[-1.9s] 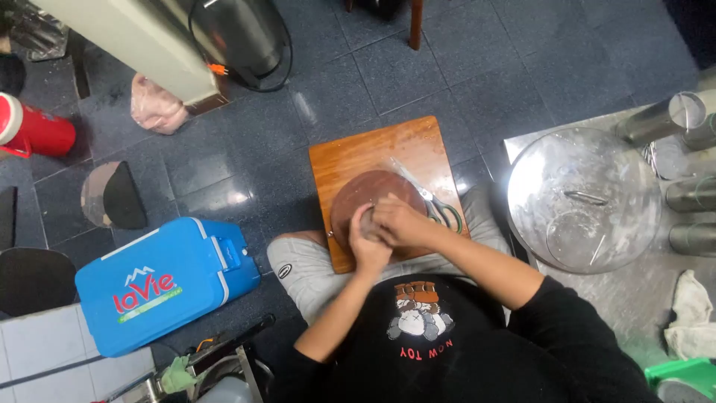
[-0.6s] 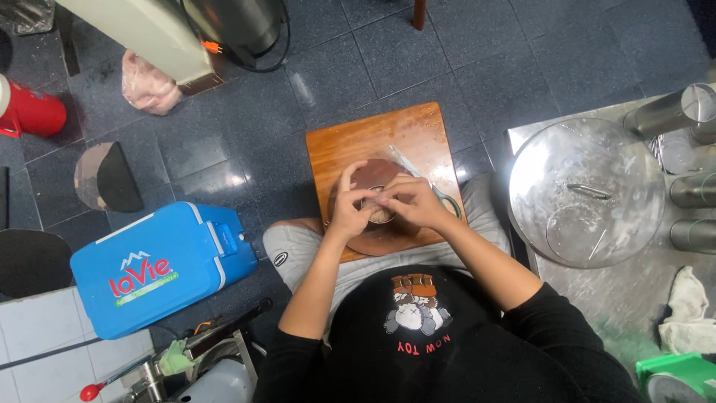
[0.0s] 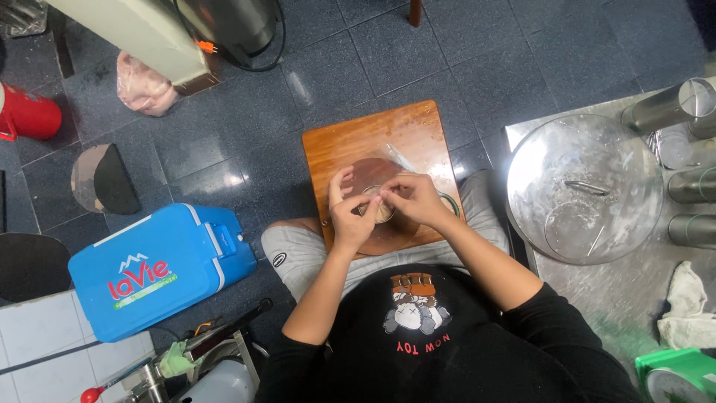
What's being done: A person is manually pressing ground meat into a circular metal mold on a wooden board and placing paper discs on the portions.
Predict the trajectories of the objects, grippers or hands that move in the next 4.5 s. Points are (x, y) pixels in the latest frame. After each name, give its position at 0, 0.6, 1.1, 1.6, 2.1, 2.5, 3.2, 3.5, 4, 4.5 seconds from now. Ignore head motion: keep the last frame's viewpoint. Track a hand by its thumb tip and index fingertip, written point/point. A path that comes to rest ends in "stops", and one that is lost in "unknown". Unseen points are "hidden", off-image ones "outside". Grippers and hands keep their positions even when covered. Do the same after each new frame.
left hand: (379, 197)/(373, 201) (375, 195)/(372, 197) (377, 194)/(370, 189) (374, 199)/(375, 192) (370, 205)/(373, 190) (376, 199)/(383, 197) (374, 200)/(375, 190) (379, 213)/(374, 205) (380, 202)/(385, 193) (389, 214)/(364, 176)
right hand: (382, 195)/(382, 192) (385, 208)/(379, 181) (385, 210)/(380, 181) (387, 209)/(384, 205) (383, 215)/(379, 205) (381, 213)/(380, 208) (383, 210)/(386, 205) (379, 212)/(378, 209) (382, 204)/(376, 200) (382, 206)/(386, 202)

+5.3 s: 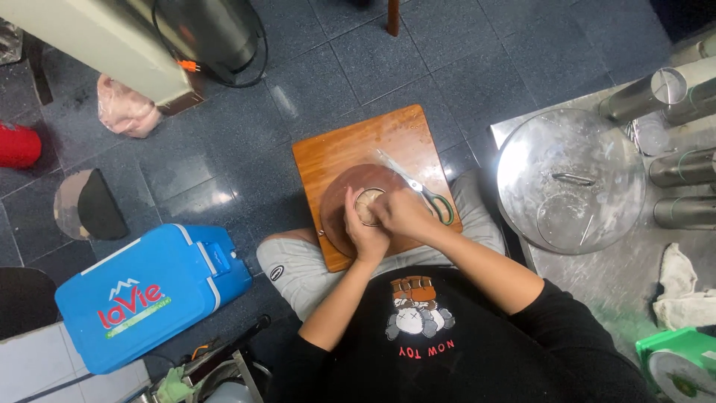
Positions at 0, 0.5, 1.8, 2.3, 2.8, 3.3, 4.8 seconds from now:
cylindrical metal mold with plastic-lined meat: (370, 207) (369, 210) (382, 223) stops
left hand: (384, 210)/(349, 189) (385, 217)/(360, 192) (372, 225)/(372, 220) (371, 223)/(372, 220) (372, 220)/(373, 213) (369, 221)/(368, 218) (369, 232)/(368, 225)
right hand: (373, 209)/(376, 215) (370, 215)/(377, 220) (390, 228)/(392, 229) (386, 223)/(388, 223) (386, 219)/(387, 222) (384, 218)/(385, 223) (386, 222)/(392, 225)

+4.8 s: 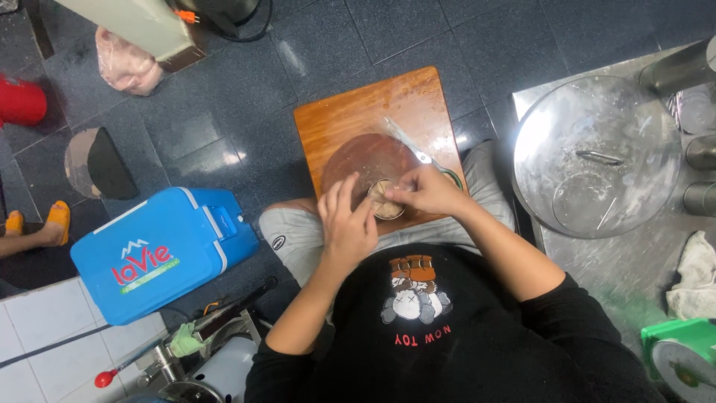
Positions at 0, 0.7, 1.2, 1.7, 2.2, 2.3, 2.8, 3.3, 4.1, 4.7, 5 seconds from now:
left hand: (371, 209)/(370, 202) (383, 199)/(379, 194) (381, 200)/(379, 197) (372, 196)/(374, 197) (372, 196)/(372, 189) (369, 198)/(371, 187) (376, 191)/(373, 193) (373, 194)/(373, 201) (370, 191)/(367, 189) (365, 193)/(376, 167) (394, 195)/(388, 189)
right hand: (390, 197)/(396, 201) (395, 190)/(396, 186) (392, 180)/(399, 170) (386, 239)/(369, 169) (379, 185)/(391, 190) (379, 184)/(390, 189) (385, 215)/(389, 149) (389, 202)/(386, 173) (384, 209)/(385, 187) (392, 192)/(386, 198) (390, 189)/(385, 194)

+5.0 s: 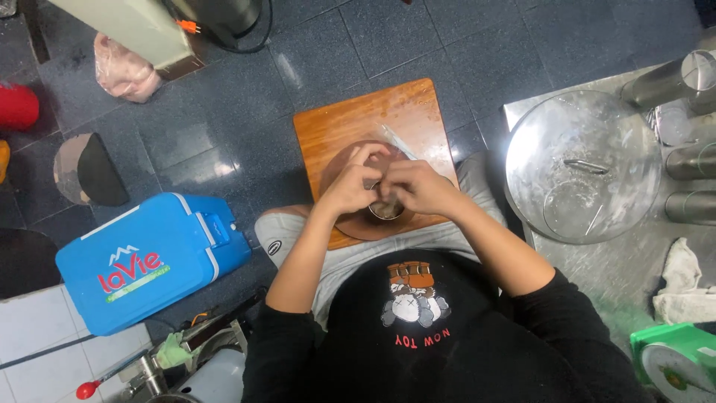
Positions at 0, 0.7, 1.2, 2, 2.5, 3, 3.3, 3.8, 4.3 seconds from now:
cylindrical metal mold with plastic-lined meat: (386, 201) (384, 201) (386, 195) (381, 195) (383, 191) (383, 191) (383, 191) (373, 192) (369, 185)
left hand: (392, 197)/(386, 191) (395, 188)/(381, 190) (405, 208)/(374, 174) (394, 208)/(372, 174) (393, 194)/(396, 182) (393, 198)/(397, 180) (386, 193)/(398, 177) (379, 216)/(382, 169) (389, 193)/(361, 168)
right hand: (388, 190)/(384, 195) (387, 194)/(400, 201) (385, 187)/(378, 186) (384, 194)/(382, 194) (378, 186)/(377, 188) (376, 184)/(374, 186) (378, 183)/(375, 184) (374, 187)/(375, 190) (367, 187)/(368, 187)

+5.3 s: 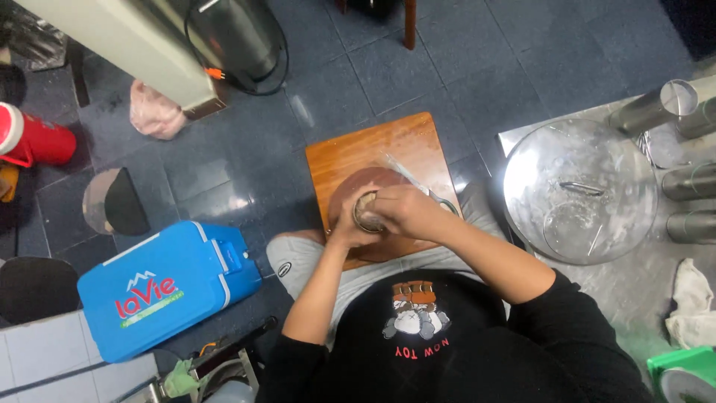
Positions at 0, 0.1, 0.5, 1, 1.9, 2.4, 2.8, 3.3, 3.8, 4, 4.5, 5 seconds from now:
left hand: (386, 242)/(381, 192) (388, 241)/(378, 202) (377, 247)/(381, 182) (389, 216)/(388, 212) (378, 205)/(382, 209) (382, 204)/(380, 211) (365, 199)/(370, 203) (370, 196)/(369, 202) (369, 201)/(367, 207) stops
right hand: (375, 214)/(370, 214) (371, 219)/(376, 219) (370, 217)/(374, 216) (376, 207)/(372, 210) (385, 241)/(358, 193) (385, 247)/(365, 189) (360, 220)/(370, 183) (373, 231)/(353, 191) (375, 238)/(361, 178) (368, 230)/(360, 183) (364, 228)/(368, 182) (364, 226)/(376, 187)

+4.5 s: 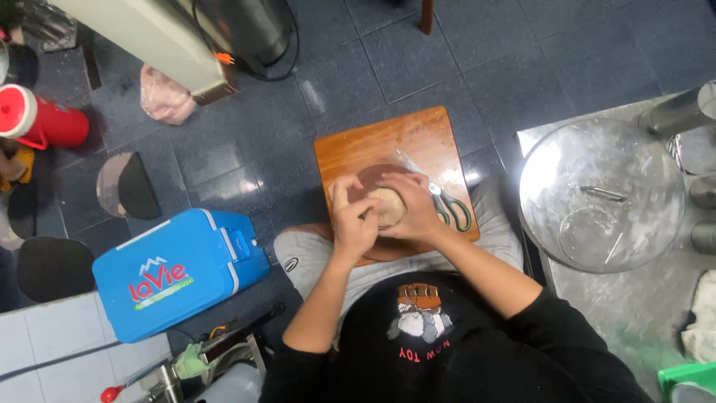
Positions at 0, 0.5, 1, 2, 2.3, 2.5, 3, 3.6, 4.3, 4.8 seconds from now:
left hand: (377, 203)/(379, 208) (375, 204)/(375, 208) (383, 205)/(377, 206) (386, 206)/(380, 202) (379, 206)/(379, 207) (387, 207)/(383, 203) (389, 212)/(378, 200) (387, 215)/(387, 215) stops
right hand: (373, 231)/(378, 184) (373, 228)/(386, 189) (389, 231)/(385, 183) (383, 171)/(385, 168) (365, 213)/(367, 177) (372, 194)/(377, 194) (380, 194)/(378, 190) (383, 203)/(384, 200) (384, 211)/(389, 210) (389, 225)/(380, 210)

